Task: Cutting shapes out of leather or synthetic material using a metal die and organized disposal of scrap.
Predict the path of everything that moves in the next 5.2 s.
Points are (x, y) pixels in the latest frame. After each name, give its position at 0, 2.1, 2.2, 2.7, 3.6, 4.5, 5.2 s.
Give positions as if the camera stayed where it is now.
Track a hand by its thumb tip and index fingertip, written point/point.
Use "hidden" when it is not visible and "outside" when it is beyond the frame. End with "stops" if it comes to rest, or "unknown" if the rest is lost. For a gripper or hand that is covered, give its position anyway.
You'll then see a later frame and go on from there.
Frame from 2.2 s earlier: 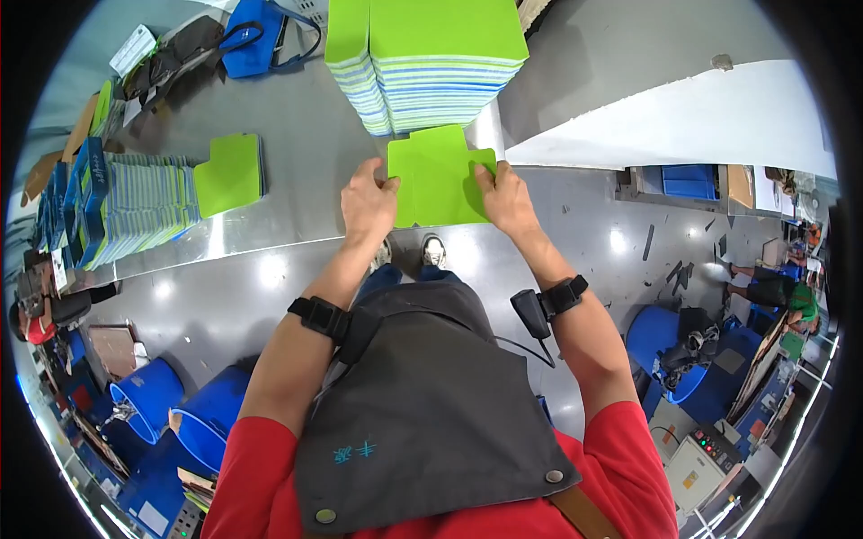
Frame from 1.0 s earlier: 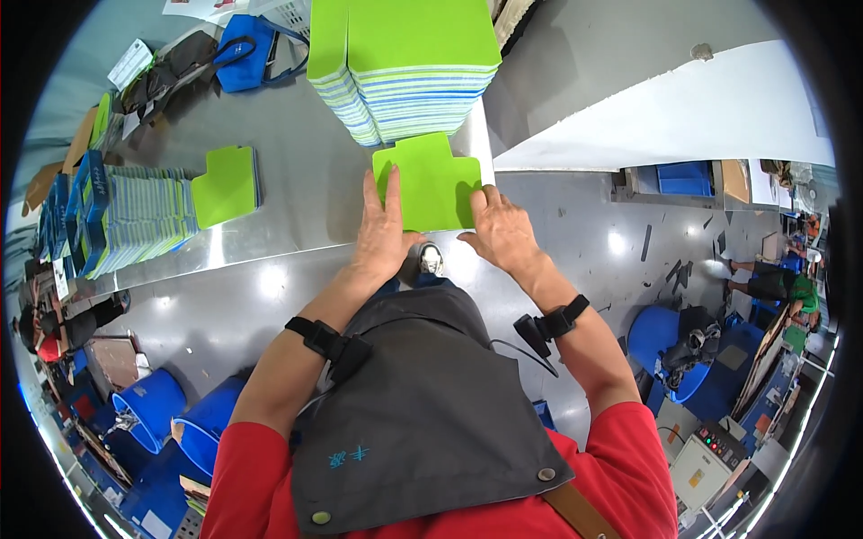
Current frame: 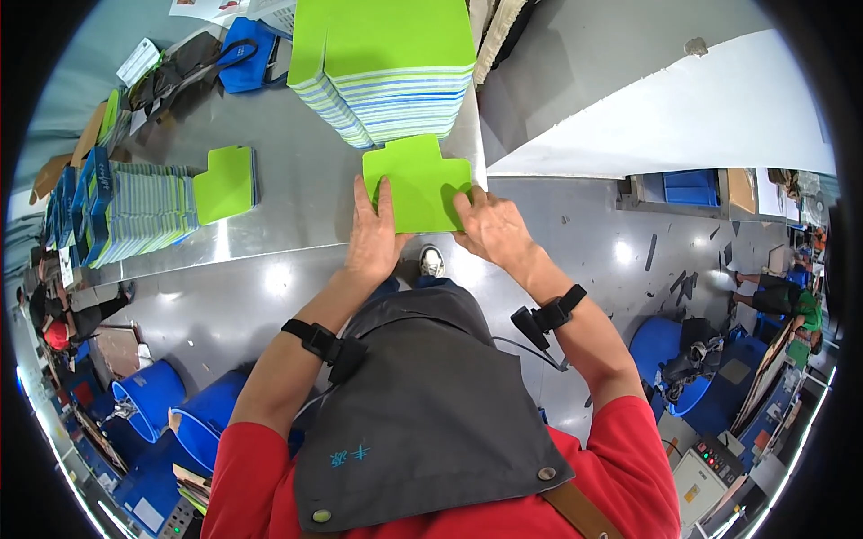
left hand: (406, 232)/(382, 175) (119, 479)/(116, 474) (134, 500)/(131, 495) (234, 480)/(238, 478) (237, 482)/(239, 480) (283, 536)/outside (287, 538)/outside
right hand: (463, 234)/(470, 204) (189, 454)/(203, 462) (191, 457)/(204, 466) (167, 473)/(172, 473) outside outside (239, 528)/(243, 534)

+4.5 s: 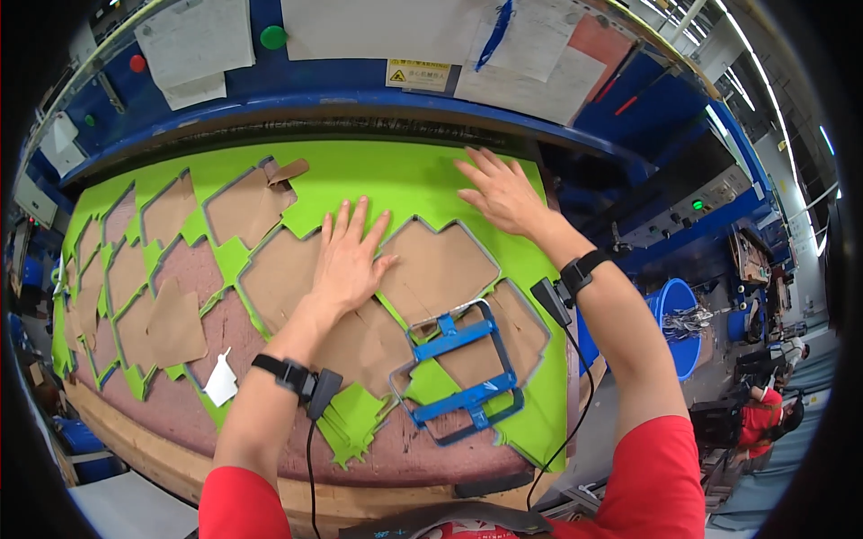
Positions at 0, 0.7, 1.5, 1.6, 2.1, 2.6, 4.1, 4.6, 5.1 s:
blue metal cutting die: (460, 372) (460, 372) (451, 379) (450, 371) (401, 180) (393, 176) (355, 176) (362, 177) (368, 188)
left hand: (388, 259)/(385, 214) (378, 252)/(385, 210) (377, 253)/(360, 205) (385, 251)/(365, 202) (325, 238)/(320, 190) (314, 235)/(302, 201) (317, 229)/(271, 185) (320, 230)/(291, 185) (334, 243)/(323, 195)
right hand: (467, 204)/(464, 173) (527, 252)/(531, 220) (445, 336)/(461, 323) (469, 325)/(484, 312) (464, 180)/(473, 202) (446, 186)/(445, 214) (344, 204)/(361, 202) (343, 207)/(359, 209) (433, 152)/(413, 142)

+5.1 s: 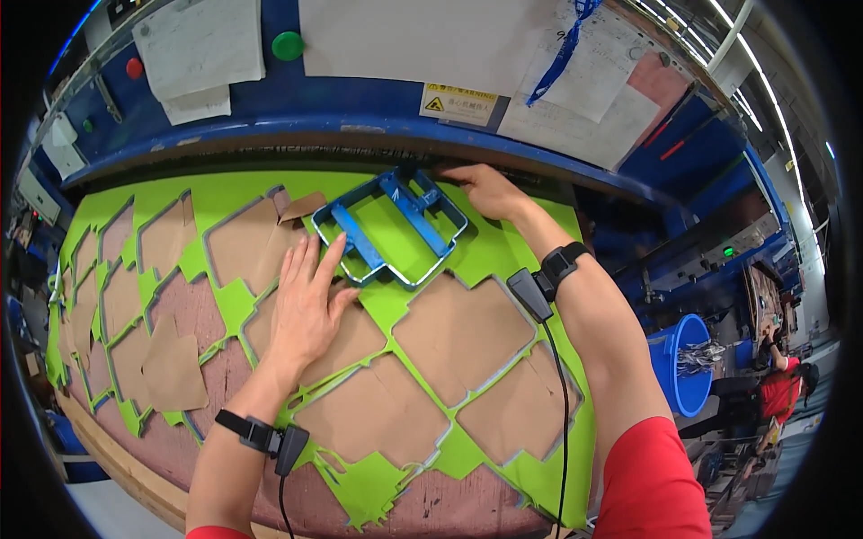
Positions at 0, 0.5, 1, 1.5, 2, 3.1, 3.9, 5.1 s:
blue metal cutting die: (391, 226) (382, 226) (390, 224) (391, 229) (390, 230) (388, 225) (409, 212) (415, 231)
layered green sheet with cutouts: (236, 303) (236, 303) (236, 303) (236, 303) (236, 303) (236, 303) (236, 303) (242, 328)
left hand: (353, 291)/(342, 236) (347, 293)/(334, 240) (350, 286)/(328, 231) (347, 284)/(297, 228) (347, 282)/(301, 226) (342, 288)/(305, 235) (346, 284)/(321, 239) (338, 287)/(320, 247)
right hand: (463, 189)/(441, 175) (448, 193)/(418, 174) (455, 177)/(442, 158) (452, 210)/(440, 181) (451, 200)/(438, 178) (405, 268)/(426, 203) (430, 250)/(462, 175) (561, 327)/(581, 334)

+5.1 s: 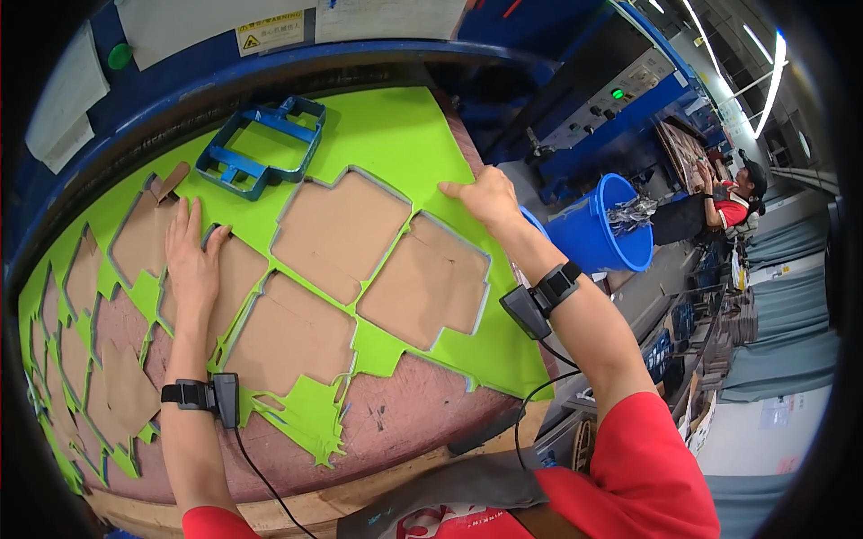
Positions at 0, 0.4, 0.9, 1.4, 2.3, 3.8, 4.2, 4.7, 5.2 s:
layered green sheet with cutouts: (144, 292) (146, 293) (148, 295) (153, 292) (164, 283) (143, 302) (145, 296) stops
left hand: (220, 229)/(195, 200) (220, 226)/(194, 199) (218, 227)/(192, 199) (211, 227)/(190, 198) (204, 230)/(186, 200) (201, 208)/(188, 211) (206, 200)/(200, 222) (195, 203)/(188, 225) (197, 213)/(193, 237)
right hand: (443, 190)/(472, 195) (442, 189)/(461, 195) (452, 214)/(480, 215) (463, 241)/(482, 229) (488, 240)/(489, 237) (471, 220)/(475, 212) (474, 220)/(475, 215) (465, 221)/(484, 228) (472, 228)/(488, 235)

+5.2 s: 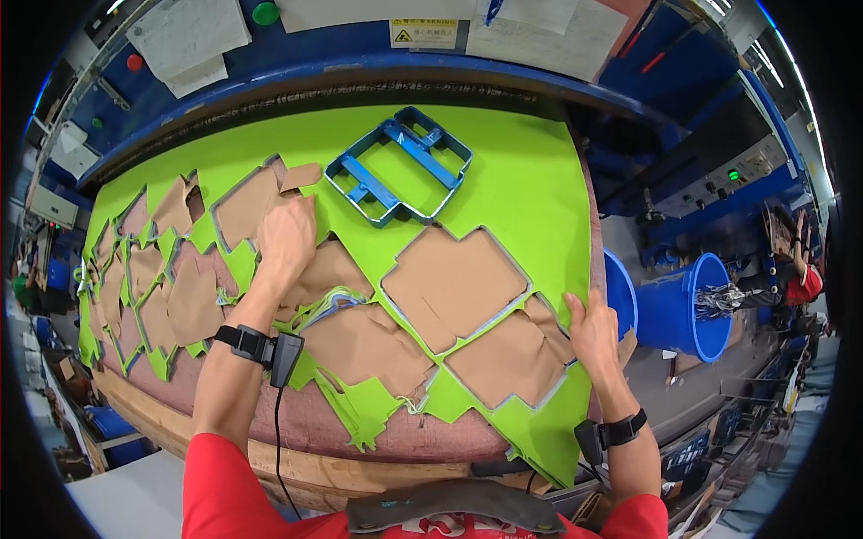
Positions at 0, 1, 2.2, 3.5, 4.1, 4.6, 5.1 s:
blue metal cutting die: (399, 166) (400, 169) (374, 192) (385, 163) (434, 143) (433, 148) (373, 188)
left hand: (312, 199)/(302, 219) (370, 237)/(331, 198) (330, 250)/(307, 208) (388, 285)/(341, 249) (393, 280)/(358, 245) (398, 276)/(362, 243) (398, 275)/(339, 245)
right hand: (571, 296)/(583, 305) (477, 152)/(490, 147) (446, 169)/(460, 181) (398, 210)/(420, 134) (456, 177)/(482, 113) (456, 175)/(486, 110) (394, 222)/(410, 148)

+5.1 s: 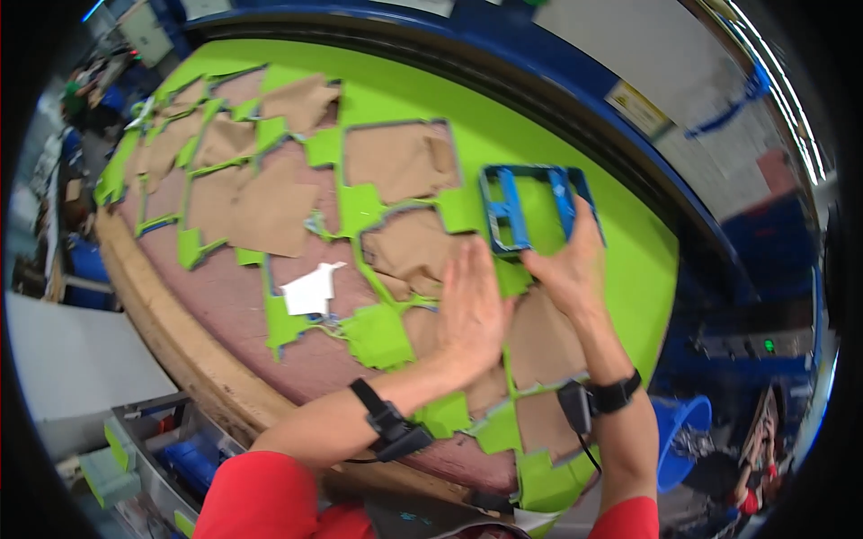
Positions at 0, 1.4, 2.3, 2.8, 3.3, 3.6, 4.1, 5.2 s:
blue metal cutting die: (539, 210) (520, 209) (528, 213) stops
left hand: (504, 294)/(476, 240) (498, 279)/(469, 226) (494, 282)/(465, 235) (505, 287)/(481, 230) (521, 277)/(508, 221) (524, 281)/(525, 242) (526, 280)/(533, 245) (516, 278)/(523, 244)
right hand: (529, 247)/(576, 193) (584, 230)/(578, 199) (589, 226)/(586, 201) (591, 224)/(589, 200) (589, 226)/(581, 200) (592, 229)/(588, 202) (592, 225)/(586, 199) (587, 230)/(579, 199)

